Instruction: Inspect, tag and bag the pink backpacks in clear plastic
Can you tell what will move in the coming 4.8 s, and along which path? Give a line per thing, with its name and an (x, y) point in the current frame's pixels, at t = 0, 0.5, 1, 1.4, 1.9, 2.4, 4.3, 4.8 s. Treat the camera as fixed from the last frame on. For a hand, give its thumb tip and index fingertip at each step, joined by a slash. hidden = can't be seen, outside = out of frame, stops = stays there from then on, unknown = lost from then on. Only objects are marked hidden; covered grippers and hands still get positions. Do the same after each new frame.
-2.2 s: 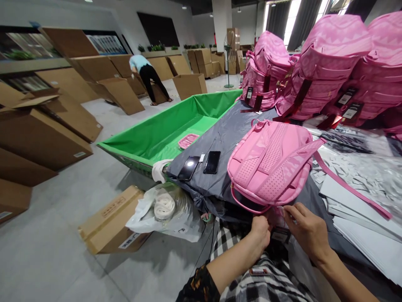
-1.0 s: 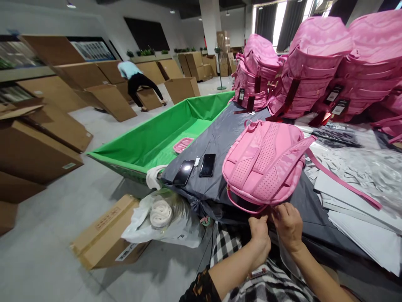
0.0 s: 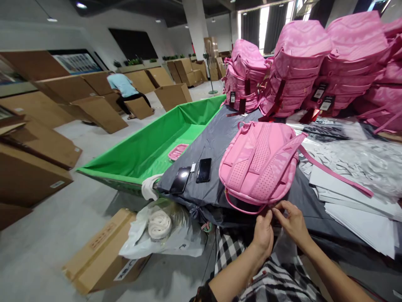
pink backpack: (259, 164) (259, 164) (249, 168) (251, 167) (260, 165) (258, 165) (276, 183) (272, 177)
white wrapping paper: (286, 249) (288, 239) (283, 238) (284, 239) (288, 240) (285, 237) hidden hidden
left hand: (272, 211)/(274, 206) (276, 212)/(271, 206) (270, 210)/(265, 207) (270, 210)/(267, 208) (281, 212)/(277, 210) (275, 212)/(274, 209) (258, 140)/(254, 136) (223, 151)/(225, 155)
right hand: (273, 208)/(276, 214) (300, 211)/(299, 210) outside outside (280, 214)/(288, 220) (280, 208)/(282, 212) unknown

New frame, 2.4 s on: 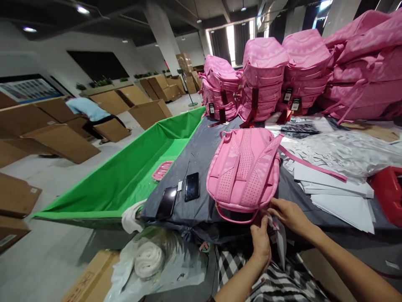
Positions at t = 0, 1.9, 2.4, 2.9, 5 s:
pink backpack: (244, 170) (264, 184) (259, 179) (255, 175) (251, 170)
left hand: (267, 214)/(266, 211) (240, 146)/(235, 143) (208, 163)/(210, 166) (207, 161)/(211, 164) (276, 152)/(276, 147)

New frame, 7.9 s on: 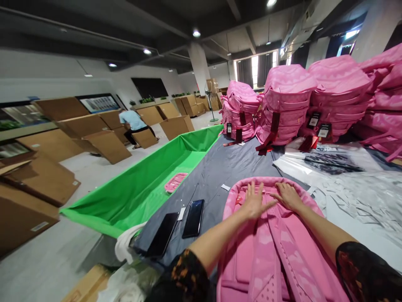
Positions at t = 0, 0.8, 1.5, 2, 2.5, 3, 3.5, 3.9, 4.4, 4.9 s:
pink backpack: (273, 243) (277, 228) (276, 234) (274, 247) (271, 228) (270, 224) (277, 250) (276, 242) (275, 260) (270, 224)
left hand: (276, 201)/(264, 185) (279, 208)/(270, 189) (271, 201)/(267, 187) (274, 211)/(274, 207) (274, 240)/(274, 238) (266, 220)/(266, 208) (248, 271)/(254, 258) outside/(253, 295) outside (281, 219)/(278, 200)
right hand: (270, 189)/(273, 185) (282, 184)/(277, 179) (249, 187)/(243, 180) (265, 223)/(259, 210) (264, 235)/(257, 229) (262, 260)/(264, 261) (269, 233)/(262, 226) (270, 232)/(263, 225) (268, 223)/(266, 207) (298, 187)/(295, 189)

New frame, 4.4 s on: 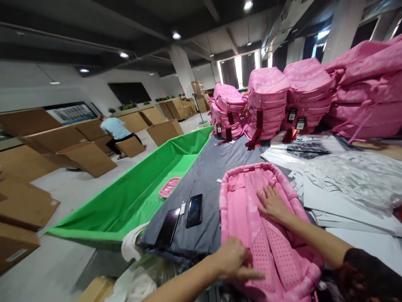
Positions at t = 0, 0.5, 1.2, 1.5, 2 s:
pink backpack: (265, 231) (260, 206) (258, 200) (258, 203) (266, 233)
clear plastic bag: hidden (303, 151) (294, 155) (293, 150) (269, 191)
left hand: (262, 271)/(245, 264) (269, 200)/(265, 186) (270, 200)/(265, 185) (269, 199)/(265, 185) (248, 198)/(249, 209)
right hand: (259, 205)/(256, 193) (280, 172)/(279, 175) (291, 148)/(293, 156) (276, 139)/(282, 146) (258, 186)/(262, 193)

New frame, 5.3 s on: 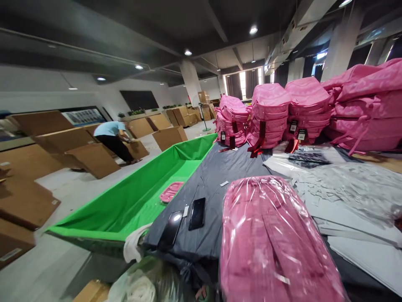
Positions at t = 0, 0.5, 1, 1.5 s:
black hang tag with barcode: hidden hidden (305, 275) (313, 287)
white wrapping paper: hidden (307, 279) outside outside

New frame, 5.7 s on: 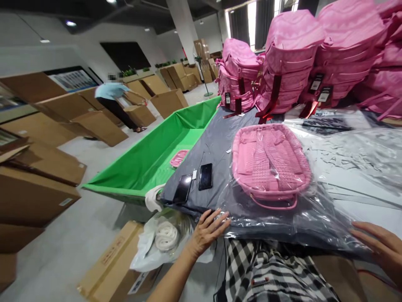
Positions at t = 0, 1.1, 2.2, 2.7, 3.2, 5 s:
clear plastic bag: (275, 186) (275, 175) (272, 168) (272, 168) (275, 170) (272, 168)
left hand: (218, 224)/(227, 220) (274, 204)/(267, 198) (270, 190)/(262, 196) (277, 190)/(263, 195) (272, 190)/(263, 195) (247, 183)/(246, 187)
right hand: (369, 240)/(357, 234) (362, 192)/(346, 193) unknown

